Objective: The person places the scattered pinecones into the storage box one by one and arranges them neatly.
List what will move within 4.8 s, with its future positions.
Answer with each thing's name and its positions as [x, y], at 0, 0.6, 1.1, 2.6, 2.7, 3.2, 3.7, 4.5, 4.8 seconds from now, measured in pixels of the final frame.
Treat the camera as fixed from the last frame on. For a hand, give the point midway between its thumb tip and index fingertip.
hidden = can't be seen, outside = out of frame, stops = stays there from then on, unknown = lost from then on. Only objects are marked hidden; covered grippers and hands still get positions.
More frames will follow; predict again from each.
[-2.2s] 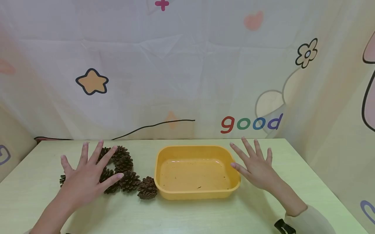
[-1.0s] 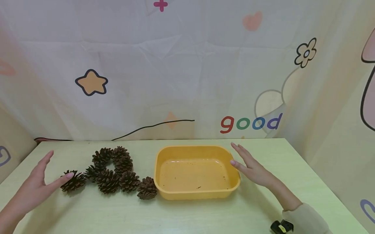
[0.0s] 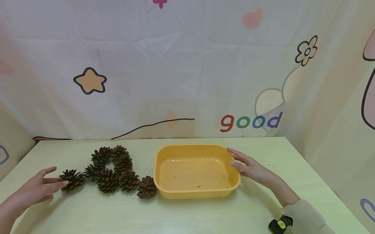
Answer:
brown pinecone: [72, 180] [72, 180] [71, 181] [100, 174] [105, 173] [128, 168] [152, 165] [192, 171] [202, 173]
left hand: [70, 169] [76, 172] [77, 173] [108, 165] [113, 164] [134, 159] [157, 159] [195, 164] [204, 166]

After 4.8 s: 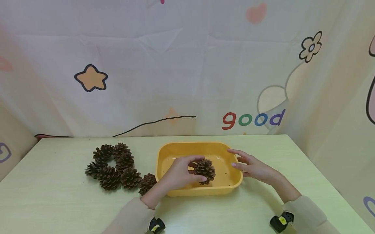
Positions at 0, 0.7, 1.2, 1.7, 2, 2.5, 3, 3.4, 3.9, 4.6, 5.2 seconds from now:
brown pinecone: [204, 171] [221, 175] [225, 177] stops
left hand: [206, 164] [222, 170] [225, 172] [223, 172] [223, 171] [221, 170] [213, 165] [202, 160] [188, 161] [160, 161] [140, 158]

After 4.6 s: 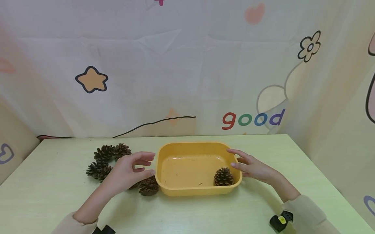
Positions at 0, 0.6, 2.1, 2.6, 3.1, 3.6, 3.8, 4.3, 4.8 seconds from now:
dark pinecone: [94, 170] [94, 170] [94, 170] [94, 170] [94, 170] [90, 166] [89, 166] [92, 163] [105, 161]
left hand: [160, 160] [140, 158] [105, 154] [107, 158] [107, 160] [100, 158] [99, 157] [102, 155] [112, 155]

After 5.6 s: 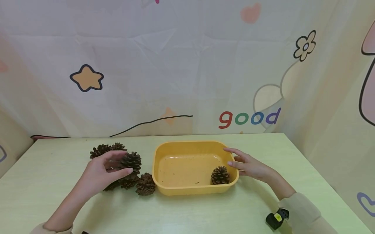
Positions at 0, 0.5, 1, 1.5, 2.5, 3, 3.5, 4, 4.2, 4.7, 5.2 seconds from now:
dark pinecone: [131, 163] [145, 164] [161, 166] [175, 169] [198, 174] [201, 175] [202, 176] [199, 176] [200, 176] [204, 176] [204, 176]
left hand: [136, 157] [150, 158] [165, 160] [180, 164] [200, 169] [204, 171] stops

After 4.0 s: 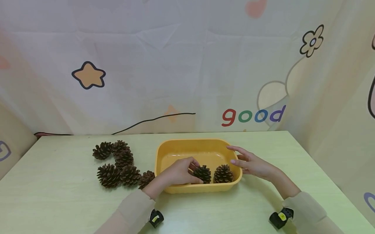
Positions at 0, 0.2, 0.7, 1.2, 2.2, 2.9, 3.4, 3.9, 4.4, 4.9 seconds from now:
left hand: [203, 170] [203, 171] [206, 172] [205, 171] [180, 163] [154, 162] [134, 160] [122, 161] [116, 162] [117, 164]

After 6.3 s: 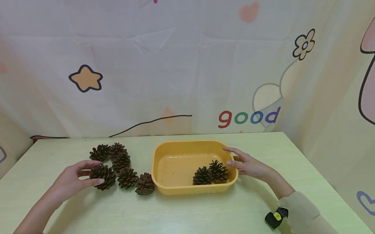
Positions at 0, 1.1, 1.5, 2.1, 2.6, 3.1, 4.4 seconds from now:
large brown pinecone: [103, 177] [112, 172] [122, 170] [139, 168] [156, 167] [170, 169] [181, 175]
left hand: [111, 166] [120, 162] [129, 161] [145, 159] [161, 159] [175, 160] [187, 170]

